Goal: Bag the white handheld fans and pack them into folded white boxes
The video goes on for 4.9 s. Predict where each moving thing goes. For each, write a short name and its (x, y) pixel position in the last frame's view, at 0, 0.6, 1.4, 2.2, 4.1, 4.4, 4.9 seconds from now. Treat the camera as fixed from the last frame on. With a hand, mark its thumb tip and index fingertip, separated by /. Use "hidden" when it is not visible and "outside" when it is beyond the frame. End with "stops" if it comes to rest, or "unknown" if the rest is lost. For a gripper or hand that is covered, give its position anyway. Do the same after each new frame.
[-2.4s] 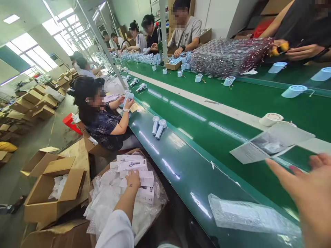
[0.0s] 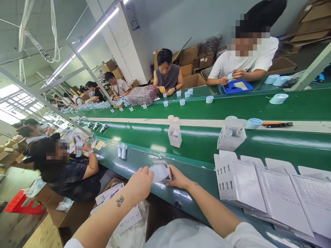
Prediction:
white handheld fan in plastic bag: (157, 172) (161, 173) (162, 167) (168, 166) hidden hidden hidden
white product box: (165, 172) (163, 177) (161, 176) (157, 172) hidden hidden hidden
left hand: (145, 186)/(153, 182) (154, 175)/(162, 173) (158, 182)/(159, 164) (155, 177)/(156, 173) (166, 192)/(168, 198) (134, 231)/(132, 233) outside
right hand: (168, 185)/(164, 167) (164, 181)/(158, 165) (161, 174)/(161, 163) (161, 171)/(163, 164) unknown

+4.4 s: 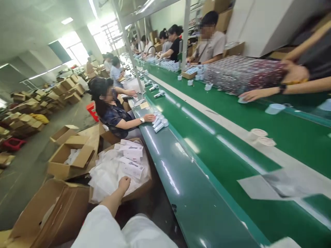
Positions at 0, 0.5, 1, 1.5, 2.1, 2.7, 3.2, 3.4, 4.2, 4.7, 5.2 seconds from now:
white handheld fan: (161, 125) (161, 125) (161, 125) (161, 125) (162, 124) (168, 144) (159, 150) (159, 164) (173, 214) (179, 224) (189, 213)
translucent plastic bag: hidden hidden (107, 181) (112, 174) (191, 134) (180, 138) (174, 146) (164, 153) (169, 176) (174, 187) (193, 219)
left hand: (133, 177)/(131, 176) (118, 184)/(115, 177) (108, 175)/(107, 171) (114, 166)/(114, 168) (158, 131)/(160, 131) (164, 138)/(167, 142) (150, 154)/(152, 151) (148, 170)/(152, 161) (158, 194)/(160, 200) (182, 209)/(175, 208) (190, 239)/(200, 214)

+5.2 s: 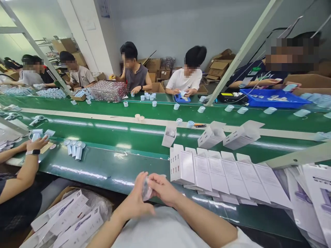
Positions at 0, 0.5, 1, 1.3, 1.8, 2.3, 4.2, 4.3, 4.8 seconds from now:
white handheld fan: (147, 189) (145, 177) (134, 151) (135, 166) (138, 166) (136, 166) hidden hidden hidden
translucent plastic bag: (146, 187) (147, 178) (136, 151) (135, 165) (137, 167) (135, 168) hidden hidden hidden
white product box: (188, 167) (187, 167) (143, 164) (142, 162) (141, 162) (134, 163) hidden hidden (141, 165)
left hand: (153, 199)/(147, 180) (142, 177)/(138, 178) (119, 157)/(118, 153) (125, 168)/(132, 167) (133, 174)/(134, 165) (129, 171)/(134, 170) outside outside outside
right hand: (149, 181)/(149, 184) (192, 153)/(192, 154) (150, 157)/(150, 158) (141, 165)/(140, 163) (145, 172)/(143, 166) (152, 164)/(142, 154) outside outside (66, 234)/(73, 225)

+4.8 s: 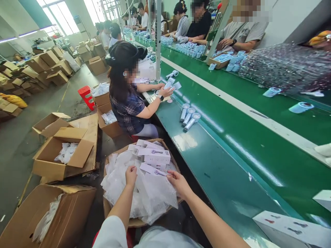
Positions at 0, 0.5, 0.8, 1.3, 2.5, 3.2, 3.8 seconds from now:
white handheld fan: (192, 122) (192, 122) (192, 122) (202, 123) outside outside outside
translucent plastic bag: (153, 187) (195, 166) (218, 164) (236, 154) (231, 205) outside outside
left hand: (139, 168)/(139, 166) (199, 179)/(194, 168) (215, 144)/(209, 143) (204, 125)/(201, 128) (244, 220)/(238, 220) outside outside
right hand: (165, 175)/(166, 172) (208, 155)/(204, 158) (220, 160)/(220, 158) (244, 161)/(240, 155) outside/(244, 224) outside unknown

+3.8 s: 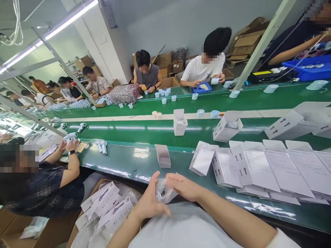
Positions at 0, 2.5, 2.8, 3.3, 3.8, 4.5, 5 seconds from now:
white handheld fan: (104, 147) (104, 147) (104, 147) (104, 147) (110, 151) (120, 206) (122, 219)
translucent plastic bag: hidden outside outside (95, 222) (106, 202) (101, 195) (109, 194)
left hand: (171, 203)/(163, 182) outside (97, 244)/(100, 240) (96, 215)/(101, 216) (102, 198)/(107, 203) (106, 198)/(110, 198) (110, 203)/(115, 203)
right hand: (167, 179)/(171, 187) (130, 209)/(135, 206) (98, 242)/(103, 232) (102, 166)/(105, 163) (108, 155)/(111, 149) (123, 207)/(120, 196) (117, 215)/(121, 209)

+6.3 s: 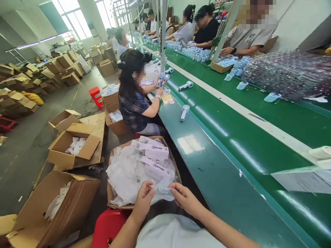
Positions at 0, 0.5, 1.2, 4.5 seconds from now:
white handheld fan: (162, 192) (127, 186) (205, 156) hidden
translucent plastic bag: (160, 191) (128, 185) (205, 156) hidden
white product box: (157, 169) (159, 167) (209, 156) hidden
left hand: (156, 190)/(153, 184) (122, 186)/(122, 187) (197, 156)/(203, 154) unknown
right hand: (168, 189)/(167, 192) (147, 173)/(144, 165) (209, 165)/(214, 155) unknown

